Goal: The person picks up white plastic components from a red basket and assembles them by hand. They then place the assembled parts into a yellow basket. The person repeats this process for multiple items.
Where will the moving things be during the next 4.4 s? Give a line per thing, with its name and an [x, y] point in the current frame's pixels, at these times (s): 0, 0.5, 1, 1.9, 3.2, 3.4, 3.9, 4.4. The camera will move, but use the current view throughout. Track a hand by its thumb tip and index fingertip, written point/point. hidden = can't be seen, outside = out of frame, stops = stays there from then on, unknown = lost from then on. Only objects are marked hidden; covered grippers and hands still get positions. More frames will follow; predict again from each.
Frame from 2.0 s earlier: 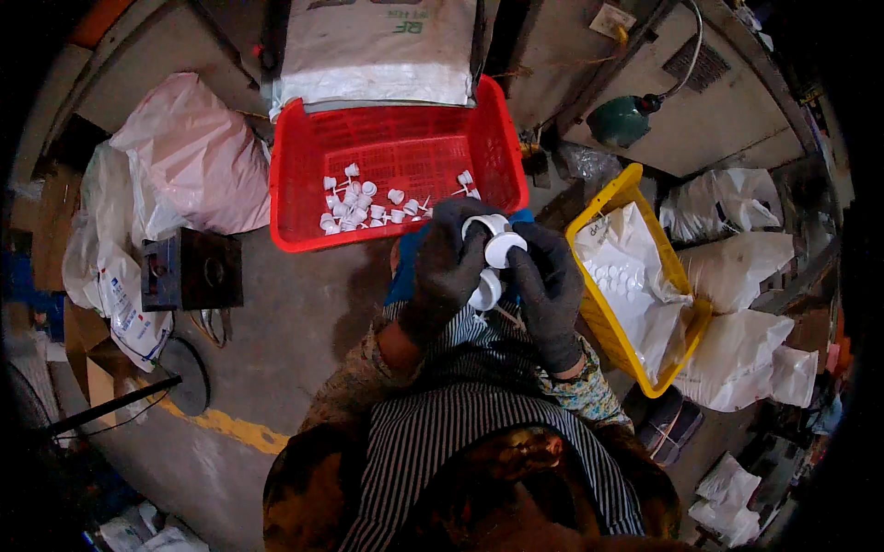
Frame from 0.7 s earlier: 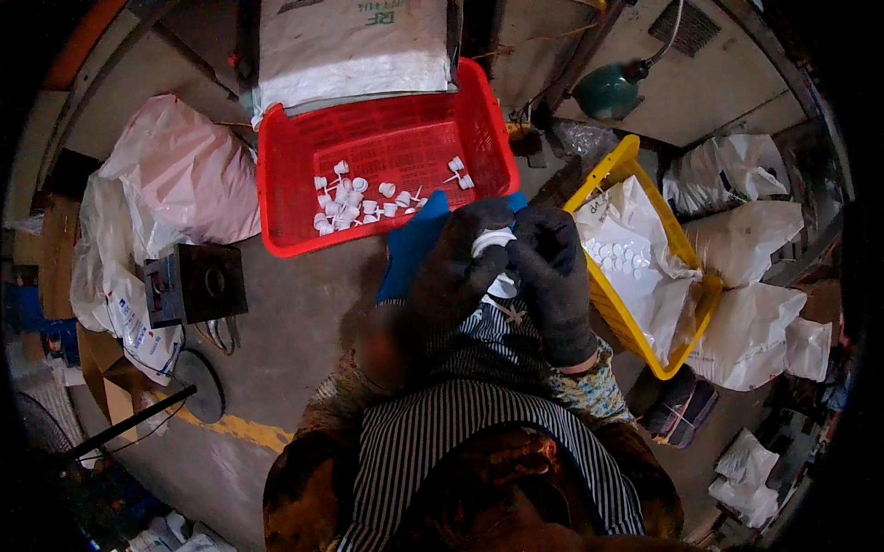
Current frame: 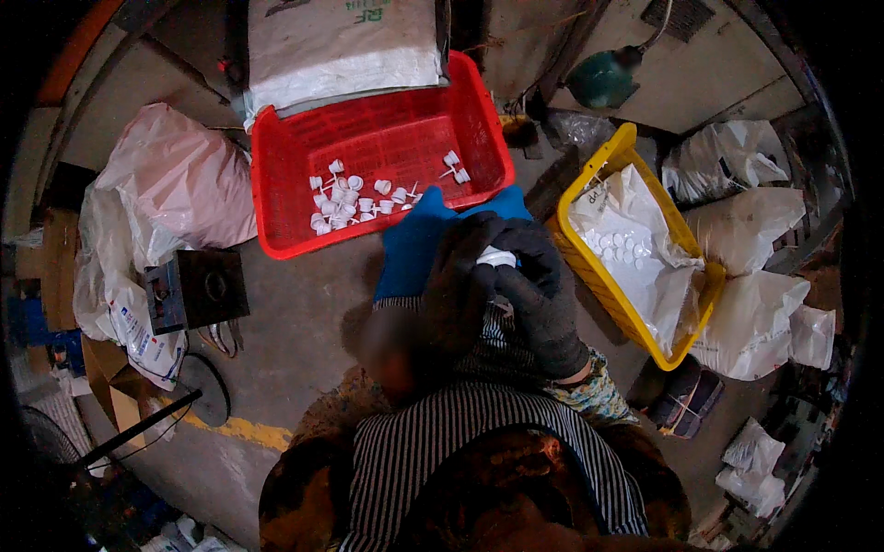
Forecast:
white plastic cap pair joined by a sprue: [497, 269] [491, 266] [487, 250] [471, 244] [430, 192] [442, 181] [494, 184] [514, 228]
white round cap liner: [496, 258] [490, 264] [481, 229] [451, 227] hidden hidden hidden hidden
white round cap liner: hidden hidden hidden hidden hidden hidden [627, 227] [560, 213]
left hand: [478, 271]/[489, 232] [477, 274]/[486, 238] [471, 235]/[476, 201] [456, 240]/[448, 197] [429, 158]/[437, 158] [439, 156]/[433, 154] [510, 172]/[485, 139] [532, 239]/[519, 188]
right hand: [497, 276]/[502, 244] [485, 277]/[495, 255] [517, 219]/[494, 201] [511, 222]/[499, 191] [610, 261]/[613, 257] [591, 266]/[594, 264] [626, 232]/[625, 225] [564, 217]/[566, 195]

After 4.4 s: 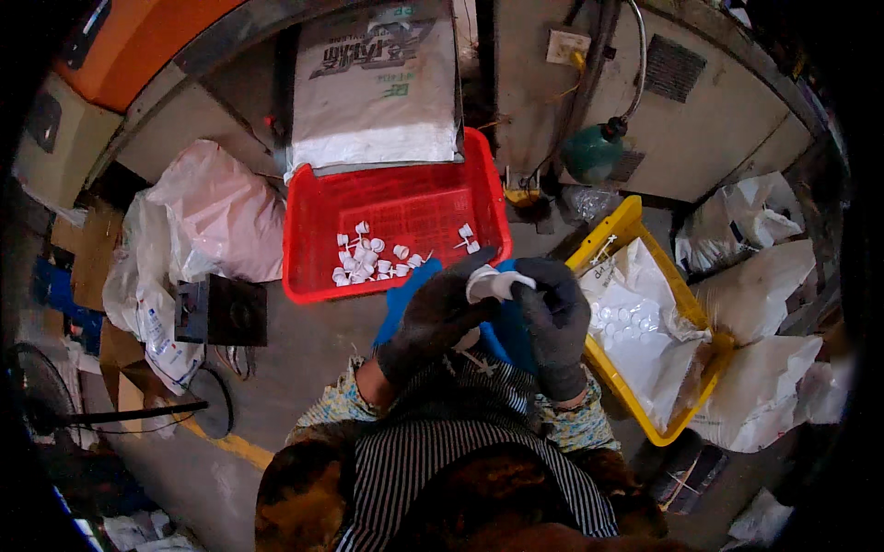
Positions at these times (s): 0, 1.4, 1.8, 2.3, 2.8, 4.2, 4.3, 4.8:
white plastic cap pair joined by a sprue: [478, 297] [455, 318] [459, 321] [462, 332] [457, 325] [464, 328] [469, 318] [462, 333]
white round cap liner: [512, 284] [455, 316] [460, 319] [473, 310] [463, 309] [466, 317] [472, 312] [462, 333]
left hand: [492, 307]/[487, 261] [461, 318]/[461, 302] [471, 325]/[465, 298] [469, 312]/[460, 284] [466, 304]/[458, 277] [458, 323]/[470, 298] [455, 322]/[467, 295] [454, 335]/[463, 310]
right hand: [516, 287]/[520, 268] [464, 318]/[454, 280] [471, 313]/[460, 287] [462, 322]/[469, 294] [475, 311]/[482, 295] [473, 325]/[479, 301] [471, 323]/[482, 289] [453, 343]/[449, 313]

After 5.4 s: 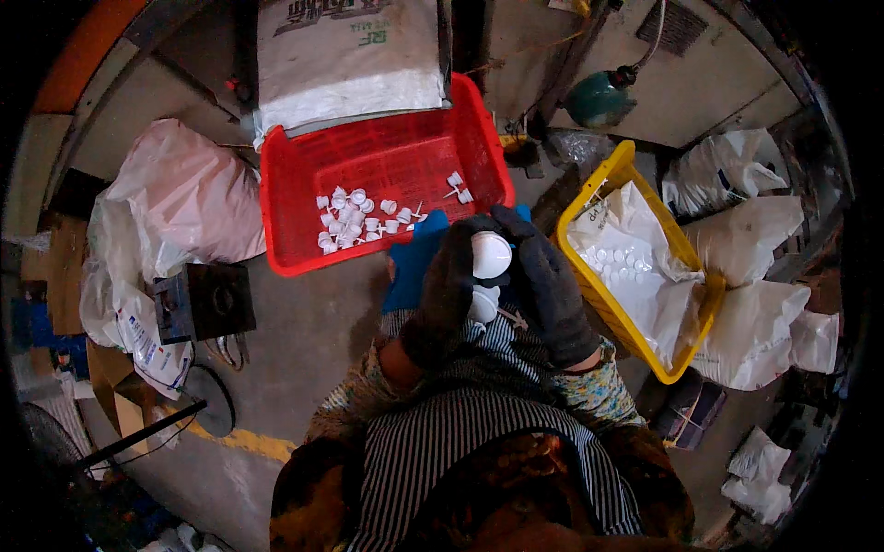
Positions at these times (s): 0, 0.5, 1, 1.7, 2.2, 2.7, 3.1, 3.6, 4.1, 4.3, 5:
white plastic cap pair joined by a sprue: [488, 276] [475, 276] [479, 274] [479, 281] [349, 241] [310, 276] [462, 184] [479, 186] [512, 203] [536, 210] [634, 283]
white plastic cap pair joined by a sprue: hidden hidden hidden hidden hidden hidden hidden [326, 214] [313, 228] [306, 218] [515, 173]
white round cap liner: [490, 255] [473, 269] [483, 246] hidden hidden hidden hidden hidden hidden hidden hidden
bunch of white plastic sprues: [511, 319] [511, 319] [511, 319] [511, 319] [458, 287] hidden hidden hidden hidden hidden hidden
left hand: [456, 233]/[484, 232] [482, 268]/[476, 251] [464, 250]/[462, 219] [482, 246]/[479, 223] [297, 208]/[339, 196] [282, 254]/[300, 245] [411, 183]/[411, 167] [339, 212]/[333, 198] [310, 241]/[308, 233] [312, 229]/[310, 218] [519, 195]/[516, 176]
right hand: [516, 250]/[499, 219] [491, 270]/[476, 242] [471, 273]/[477, 217] [490, 245]/[474, 217] [464, 317]/[470, 284] [627, 246]/[633, 219] [464, 188]/[466, 155] [482, 183]/[487, 162] [519, 202]/[522, 181] [543, 207]/[547, 186] [632, 279]/[647, 269]

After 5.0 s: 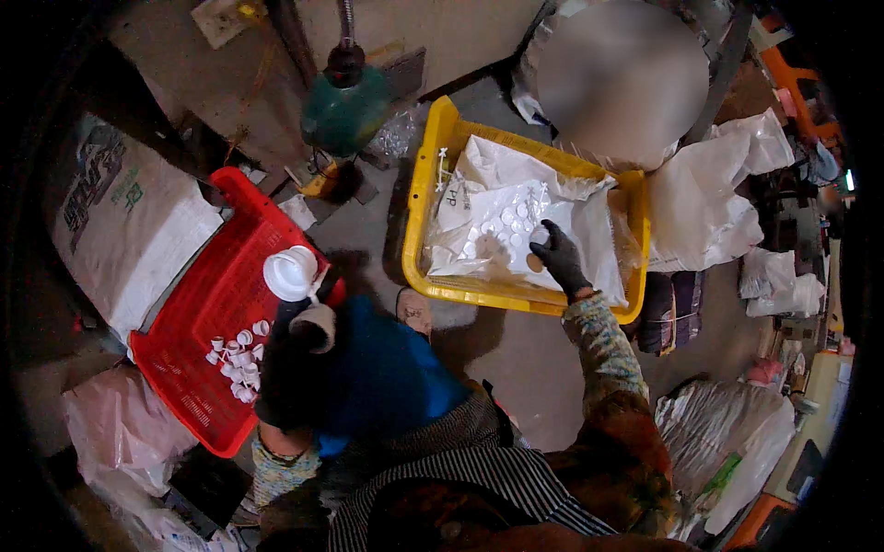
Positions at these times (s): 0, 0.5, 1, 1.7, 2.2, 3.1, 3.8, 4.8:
white plastic cap pair joined by a sprue: [301, 297] [338, 290] [356, 300] [409, 326] [415, 359] [419, 360] hidden [444, 277]
white round cap liner: hidden hidden [490, 229] [441, 312] [418, 360] [422, 359] hidden [441, 269]
left hand: [317, 329]/[310, 287] [332, 297]/[321, 272] [362, 317]/[364, 287] [420, 327]/[407, 287] [441, 377]/[407, 326] [419, 379]/[402, 342] [415, 356]/[406, 333] [419, 280]/[424, 259]
right hand: [533, 246]/[545, 221] [483, 245]/[485, 225] [492, 236]/[491, 225] [459, 308]/[456, 288] [447, 367]/[448, 351] [436, 377]/[417, 347] [425, 362]/[415, 336] [459, 277]/[447, 246]

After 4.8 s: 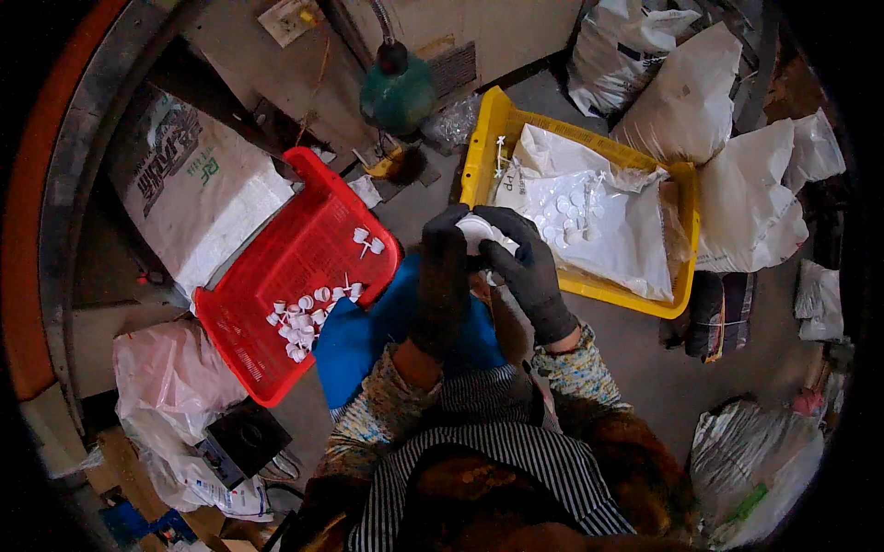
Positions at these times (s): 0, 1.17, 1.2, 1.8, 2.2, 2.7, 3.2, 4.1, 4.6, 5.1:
white plastic cap pair joined by a sprue: [481, 241] [452, 242] [453, 244] [461, 210] [461, 283] [444, 295] [447, 299] [452, 297] [437, 295] [434, 303]
white round cap liner: [478, 233] hidden hidden [436, 216] hidden hidden hidden hidden hidden hidden
white round cap liner: hidden hidden hidden [541, 208] [482, 259] [465, 277] [455, 294] [452, 289] [437, 290] [439, 295]
left hand: [457, 241]/[465, 225] [422, 228]/[424, 226] [418, 227]/[422, 224] [463, 223]/[439, 199] [443, 291]/[425, 251] [453, 306]/[429, 261] [454, 308]/[436, 263] [451, 302]/[435, 259] [437, 298]/[422, 263] [438, 305]/[426, 267]
right hand: [493, 241]/[484, 214] [520, 229]/[530, 225] [520, 229]/[532, 227] [551, 209]/[544, 199] [491, 271]/[480, 241] [487, 288]/[482, 265] [476, 295]/[473, 271] [477, 278]/[463, 260] [452, 306]/[450, 280] [464, 298]/[454, 282]

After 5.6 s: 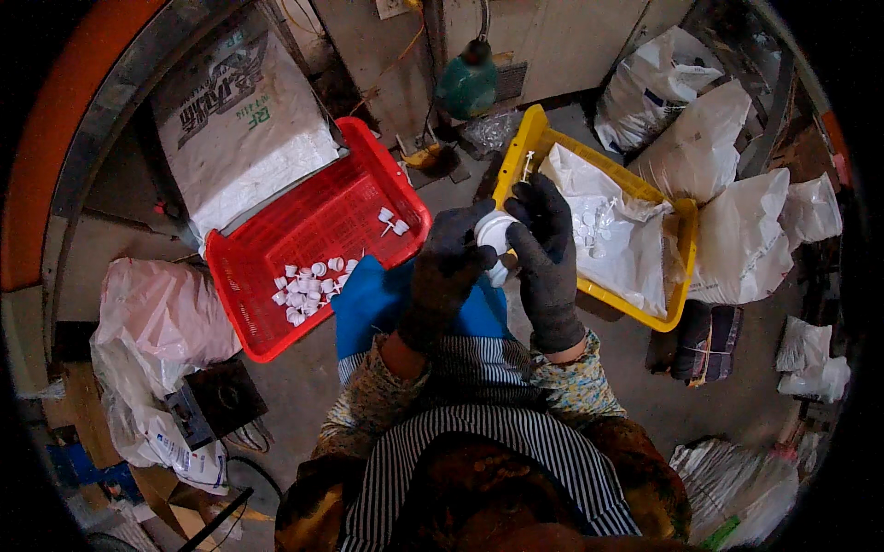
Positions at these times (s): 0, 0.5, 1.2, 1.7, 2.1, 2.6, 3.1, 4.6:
white plastic cap pair joined by a sprue: [496, 246] [489, 242] [493, 255] [505, 252] [484, 279] [436, 278] [479, 211] hidden
white round cap liner: [497, 235] [489, 239] [490, 232] [525, 227] hidden hidden hidden hidden
left hand: [491, 247]/[488, 216] [489, 250]/[483, 226] [489, 246]/[483, 215] [467, 272]/[456, 236] [485, 291]/[469, 246] [447, 285]/[423, 249] [316, 251]/[313, 243] [409, 242]/[396, 212]
right hand: [519, 221]/[526, 185] [502, 246]/[491, 216] [516, 228]/[498, 205] [527, 226]/[519, 202] [492, 282]/[505, 227] [437, 293]/[432, 243] [483, 215]/[484, 182] [555, 248]/[560, 241]

